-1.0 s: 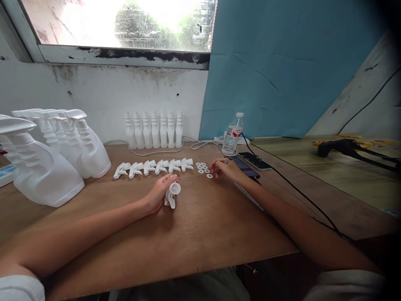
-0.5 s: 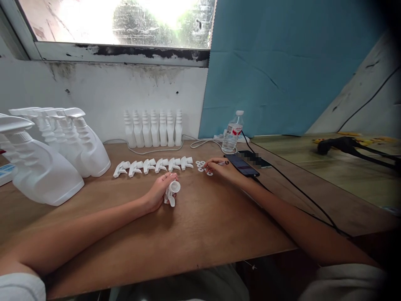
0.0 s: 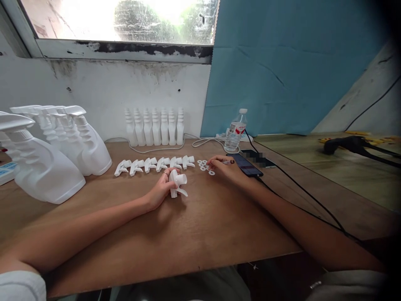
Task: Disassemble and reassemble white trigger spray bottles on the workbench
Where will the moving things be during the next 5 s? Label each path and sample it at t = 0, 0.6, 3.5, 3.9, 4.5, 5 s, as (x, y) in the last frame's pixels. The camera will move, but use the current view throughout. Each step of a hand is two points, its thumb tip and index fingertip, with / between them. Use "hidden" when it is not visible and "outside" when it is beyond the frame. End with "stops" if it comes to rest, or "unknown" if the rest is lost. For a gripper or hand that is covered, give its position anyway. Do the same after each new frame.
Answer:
white trigger spray head: (177, 182) (195, 182) (199, 161) stops
small clear-handled screwdriver: (226, 162) (226, 172) (204, 126) (201, 115) (211, 93) (374, 51)
white plastic bottle body: (53, 175) (53, 175) (93, 160) (177, 163) (168, 166) (175, 131)
white trigger spray head: (14, 125) (14, 125) (87, 108) (179, 103) (281, 117) outside
left hand: (180, 183)/(179, 173) (199, 183)/(194, 174) (78, 82)/(65, 73) (173, 94)/(159, 68) (168, 129)/(180, 172) (173, 128)/(171, 125)
right hand: (212, 162)/(208, 165) (207, 167)/(204, 169) (181, 124)/(180, 131) (173, 115)/(181, 112) (253, 140)/(224, 126) outside

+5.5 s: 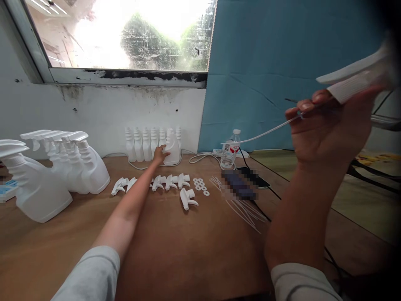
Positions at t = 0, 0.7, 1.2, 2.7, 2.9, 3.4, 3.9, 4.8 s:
small clear-handled screwdriver: (307, 105) (309, 118) (206, 199) (192, 205) (193, 211) (189, 234) (192, 216) (194, 217)
white trigger spray head: (360, 74) (293, 79) (179, 190) (157, 210) (159, 213) (161, 213) (158, 216) (160, 218)
thin white dip tube: (269, 131) (252, 141) hidden (234, 214) stops
left hand: (169, 153)/(167, 146) (169, 154)/(165, 144) (178, 191)/(185, 183) (159, 197)/(162, 205) (162, 201)/(163, 207) (166, 203)/(163, 210) (164, 204)/(162, 213) (166, 206)/(164, 213)
right hand: (370, 72)/(334, 93) (291, 95)/(281, 108) (186, 198)/(187, 204) (179, 200)/(183, 205) (178, 208)/(180, 211) (179, 224)/(183, 233) (176, 210)/(180, 218) (178, 212)/(185, 228)

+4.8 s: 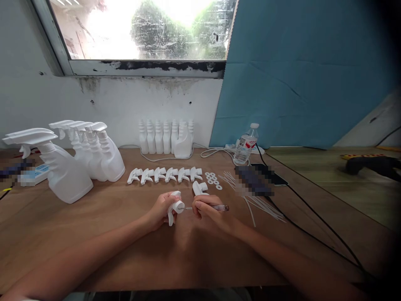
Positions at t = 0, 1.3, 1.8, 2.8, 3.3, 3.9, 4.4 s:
small clear-handled screwdriver: (211, 208) (208, 208) (208, 208) (208, 209) (209, 209) (209, 210) (218, 203)
right hand: (195, 202)/(201, 217) (193, 203)/(195, 216) (194, 203)/(195, 216) (194, 205)/(196, 217) (194, 205)/(196, 218) (194, 205)/(196, 218) (202, 201)/(203, 202)

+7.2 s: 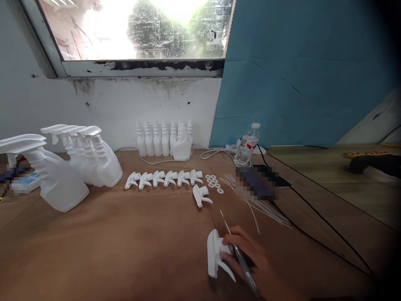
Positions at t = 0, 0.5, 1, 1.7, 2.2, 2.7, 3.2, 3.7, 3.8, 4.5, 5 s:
small clear-handled screwdriver: (240, 258) (243, 254) (249, 252) (216, 209) (214, 223) (209, 228) (209, 235) (203, 247) (206, 249) (197, 249) (207, 255)
white trigger spray head: (217, 253) (221, 254) (228, 239) (180, 208) (175, 209) (172, 222) (170, 225) (169, 221) (170, 223) stops
right hand: (227, 253)/(224, 248) (228, 251)/(225, 237) (234, 242)/(232, 233) (207, 207)/(197, 200) (200, 223)/(200, 222) (195, 226)/(198, 230) (193, 231)/(195, 239) (192, 242)/(199, 254) (192, 240)/(198, 252) (188, 238)/(189, 245) (193, 242)/(194, 247)

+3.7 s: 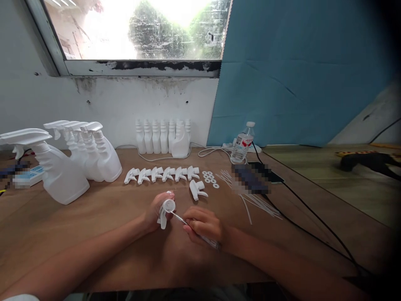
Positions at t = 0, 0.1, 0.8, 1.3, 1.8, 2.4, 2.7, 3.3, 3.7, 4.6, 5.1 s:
small clear-handled screwdriver: (197, 232) (200, 233) (192, 234) (201, 239) (216, 207) (227, 182) (228, 182) (227, 185) (230, 184) (238, 181) (229, 168)
white trigger spray head: (166, 210) (168, 212) (168, 211) (170, 211) (172, 192) (179, 191) (182, 193) (182, 195) (181, 192) stops
left hand: (176, 196)/(170, 205) (176, 196)/(171, 205) (174, 193)/(171, 206) (173, 189)/(174, 203) (178, 190)/(172, 185) (182, 189)/(179, 185) (182, 189)/(181, 183) (184, 199)/(186, 192) (177, 192)/(180, 184) unknown
right hand: (187, 228)/(193, 237) (187, 226)/(192, 236) (184, 225)/(185, 231) (189, 228)/(189, 232) unknown

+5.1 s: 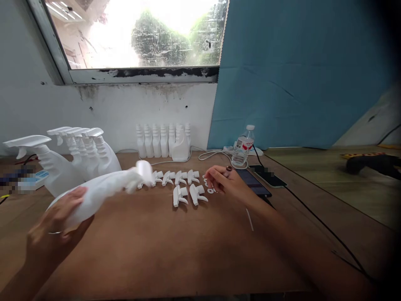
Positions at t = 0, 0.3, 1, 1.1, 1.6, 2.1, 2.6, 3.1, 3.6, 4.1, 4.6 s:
small clear-handled screwdriver: (226, 172) (209, 192) (290, 203) (299, 202) (300, 211) (307, 199) (230, 232) (236, 232) stops
white plastic bottle body: hidden (137, 192) (144, 177) (149, 155) (164, 147) stops
white trigger spray head: hidden (203, 210) (276, 180) (290, 182) (292, 191) (272, 188) (201, 226) (203, 241) stops
thin white dip tube: hidden hidden (218, 162) (236, 153) (240, 156) (270, 132) (208, 178) (232, 193) stops
right hand: (210, 169)/(206, 179) (191, 193)/(191, 202) (265, 184)/(267, 175) (276, 183)/(285, 171) (275, 189)/(289, 181) (275, 184)/(278, 181) (210, 219)/(215, 232) (213, 221)/(213, 229) (214, 220)/(215, 231) stops

